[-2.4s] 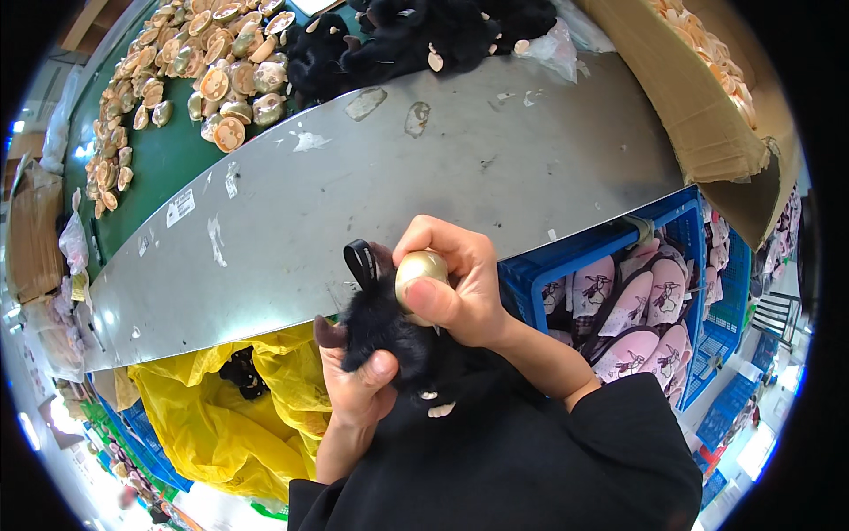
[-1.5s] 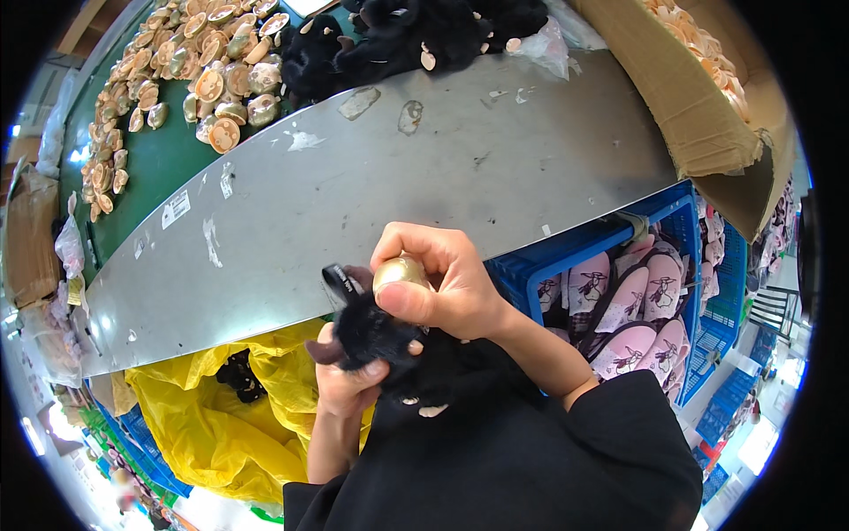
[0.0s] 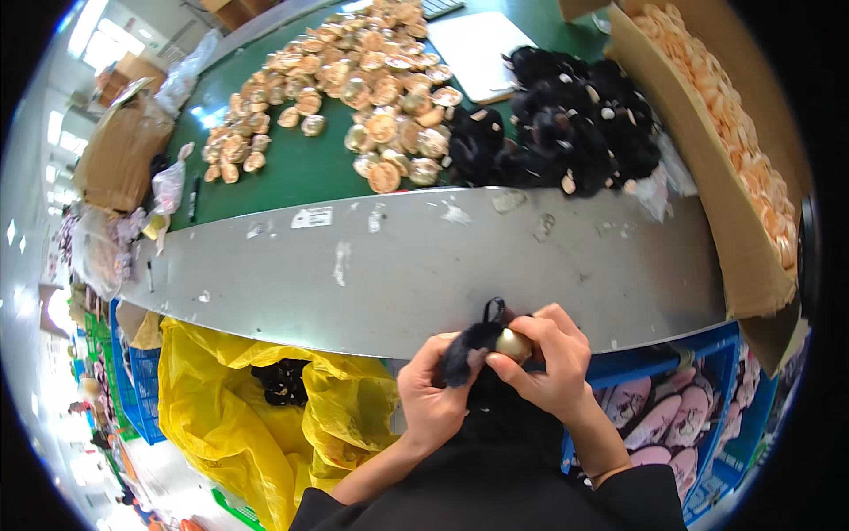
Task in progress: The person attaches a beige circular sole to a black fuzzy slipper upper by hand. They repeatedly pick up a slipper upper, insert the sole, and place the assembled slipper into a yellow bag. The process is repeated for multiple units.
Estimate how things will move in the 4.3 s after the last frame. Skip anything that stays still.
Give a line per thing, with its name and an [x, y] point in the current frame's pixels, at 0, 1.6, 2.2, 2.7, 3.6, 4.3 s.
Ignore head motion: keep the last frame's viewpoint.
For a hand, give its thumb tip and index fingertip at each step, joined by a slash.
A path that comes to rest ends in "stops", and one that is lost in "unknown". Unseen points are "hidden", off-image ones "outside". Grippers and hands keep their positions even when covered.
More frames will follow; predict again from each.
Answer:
black fuzzy plush upper: [475, 353] [437, 393] [478, 369] [484, 348] [461, 338] [478, 327]
left hand: [481, 355]/[473, 345] [431, 400]/[431, 368] [466, 370]/[454, 355] [468, 354]/[454, 342] [466, 337]/[443, 338] [485, 350]/[468, 285]
right hand: [482, 359]/[512, 327] [439, 421]/[452, 381] [476, 363]/[497, 359] [488, 357]/[502, 343] [464, 352]/[484, 329] [489, 352]/[493, 344]

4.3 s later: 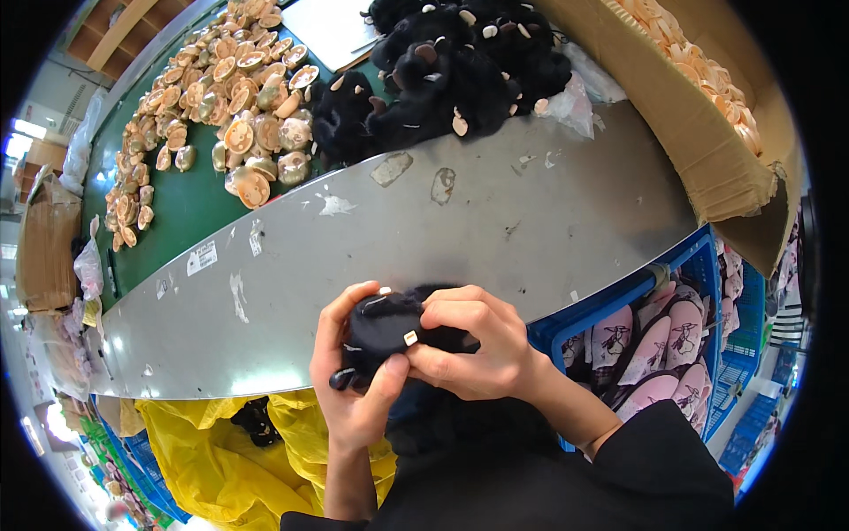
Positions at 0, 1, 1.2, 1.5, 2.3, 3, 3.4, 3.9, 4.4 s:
black fuzzy plush upper: [391, 332] [438, 347] [454, 337] [440, 334] [413, 330] [405, 328] [422, 321] [376, 330] [381, 346]
beige slotted round sole: hidden hidden hidden hidden hidden outside [517, 252] [432, 345] [425, 359]
left hand: [405, 359]/[365, 286] [448, 369]/[428, 337] [455, 357]/[438, 328] [442, 350]/[422, 324] [416, 345]/[391, 324] [407, 342]/[382, 320] [428, 338]/[402, 310] [411, 345]/[382, 309] [428, 359]/[405, 330]
right hand: [417, 354]/[416, 348] [541, 289]/[546, 222] [680, 3]/outside [634, 41]/[642, 45] [602, 4]/[607, 6] [616, 0]/[618, 10] [481, 146]/[491, 198] [419, 354]/[429, 325] [415, 380]/[427, 350]

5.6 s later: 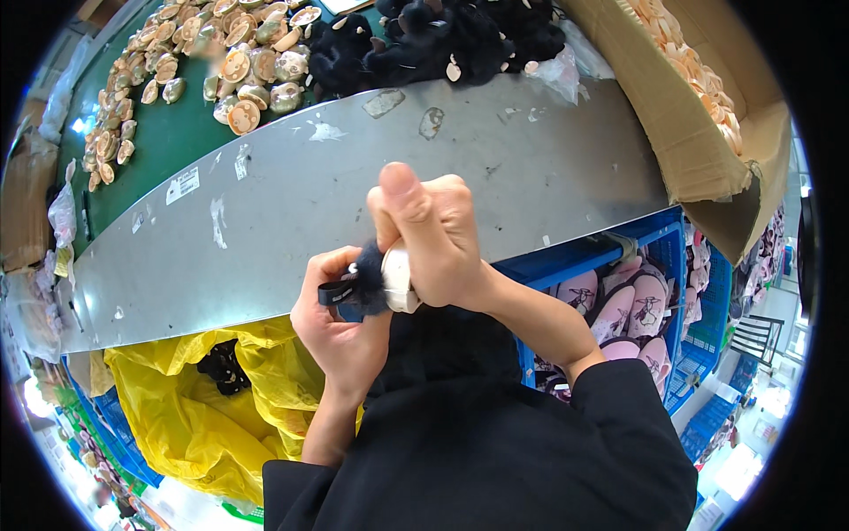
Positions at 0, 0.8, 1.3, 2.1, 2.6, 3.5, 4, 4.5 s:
black fuzzy plush upper: [369, 281] [414, 220] [409, 250] [407, 263] [413, 258] [400, 248] [392, 245] [382, 250]
beige slotted round sole: [399, 277] [453, 206] [426, 223] [432, 254] [438, 234] [433, 265] [430, 254] hidden
left hand: [391, 277]/[357, 258] [346, 244]/[355, 253] [417, 247]/[418, 240] [410, 290]/[427, 273] [436, 278]/[406, 296] [395, 259]/[400, 253] [400, 266]/[385, 275] [398, 270]/[382, 277]
right hand: [394, 179]/[400, 250] [460, 192]/[485, 200] [431, 226]/[412, 210] [436, 216]/[423, 244] [430, 236]/[431, 242] [411, 277]/[444, 248] [405, 249]/[439, 242] [399, 214]/[403, 202]

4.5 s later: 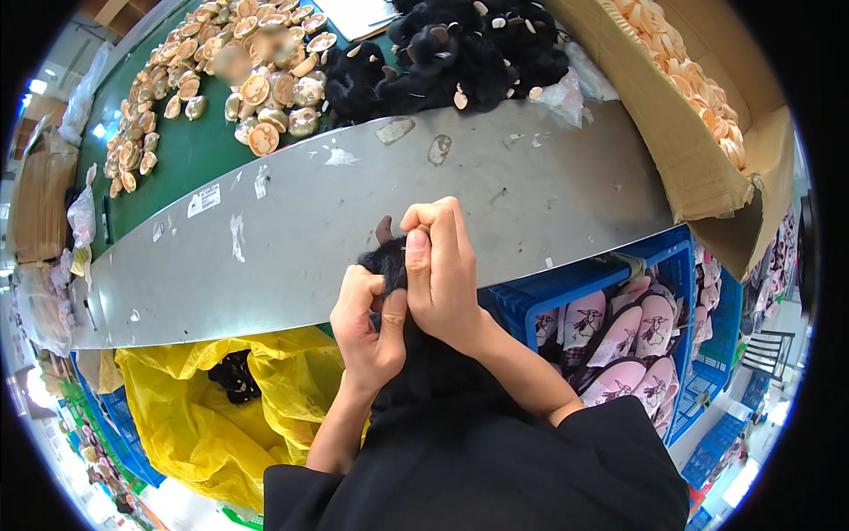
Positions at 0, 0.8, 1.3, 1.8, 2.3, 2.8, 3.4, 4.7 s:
black fuzzy plush upper: [390, 269] [326, 298] [204, 430] hidden hidden hidden hidden hidden
gold domed plastic piece: [195, 108] [195, 108] [195, 108] [206, 113] [479, 332] hidden hidden [576, 330]
left hand: [405, 288]/[391, 295] [322, 318]/[319, 333] [205, 453]/[203, 452] [218, 400]/[206, 396] [298, 242]/[275, 222] [319, 236]/[315, 222] [301, 224]/[298, 211] [415, 76]/[379, 50]
right hand: [406, 237]/[410, 225] [339, 283]/[322, 255] [204, 134]/[201, 118] [218, 119]/[203, 107] [327, 211]/[316, 194] [535, 325]/[542, 313] [513, 350]/[508, 343] [572, 325]/[576, 335]

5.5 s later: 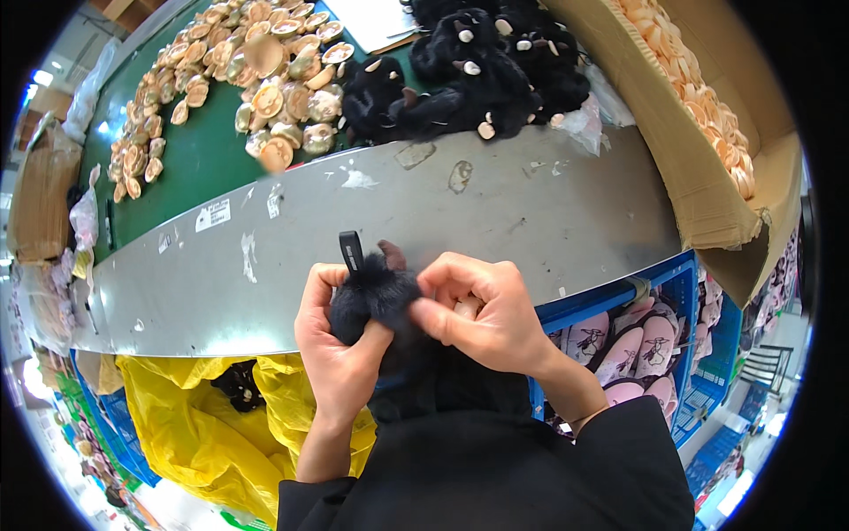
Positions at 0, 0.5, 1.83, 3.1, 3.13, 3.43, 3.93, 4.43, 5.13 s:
gold domed plastic piece: [467, 309] hidden [468, 333] [461, 331] [462, 331] [434, 333] [430, 323] [475, 309] [449, 349]
black fuzzy plush upper: [375, 303] [347, 301] [357, 319] [397, 379] [399, 380] [387, 392] [380, 377] [384, 358] [399, 359]
left hand: [385, 304]/[356, 273] [375, 387]/[372, 304] [389, 317]/[362, 268] [351, 363]/[376, 320] [353, 366]/[377, 320] [346, 377]/[344, 319] [326, 366]/[351, 314] [383, 341]/[376, 304] [408, 345]/[405, 329]
right hand: [421, 311]/[427, 293] [397, 335]/[405, 336] [459, 327]/[454, 263] [415, 331]/[426, 331] [413, 330]/[424, 330] [389, 333]/[405, 327] [383, 321]/[401, 323] [448, 300]/[441, 276] [442, 359]/[435, 311]

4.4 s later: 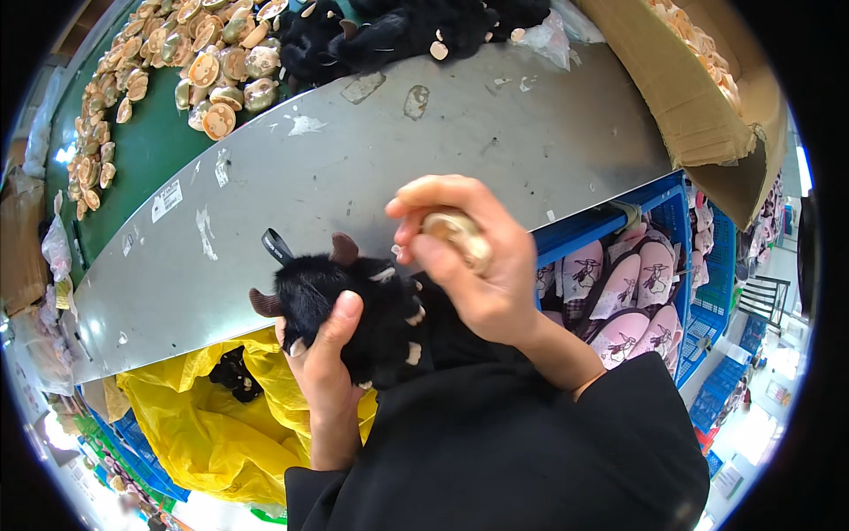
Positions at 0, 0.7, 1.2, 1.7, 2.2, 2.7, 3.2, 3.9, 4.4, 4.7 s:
gold domed plastic piece: [455, 239] [428, 289] [379, 298] [428, 274] [433, 265] [424, 251] [407, 232] [413, 224] [422, 254] [426, 252]
black fuzzy plush upper: [348, 312] [368, 305] [348, 277] [374, 300] [381, 306] [385, 309] [380, 296] [398, 290] [373, 266] [374, 259]
left hand: [353, 294]/[343, 253] [382, 294]/[377, 275] [371, 286]/[365, 276] [358, 275]/[377, 269] [382, 287]/[386, 286] [354, 319]/[362, 246] [341, 291]/[375, 243] [392, 317]/[400, 270] [382, 263]/[381, 241] [381, 261]/[382, 236]
right hand: [421, 232]/[407, 205] [421, 303]/[404, 245] [370, 356]/[347, 267] [406, 323]/[402, 256] [398, 311]/[403, 257] [396, 291]/[393, 253] [391, 257]/[381, 241] [384, 243]/[386, 225] [399, 268]/[397, 223] [391, 274]/[407, 211]

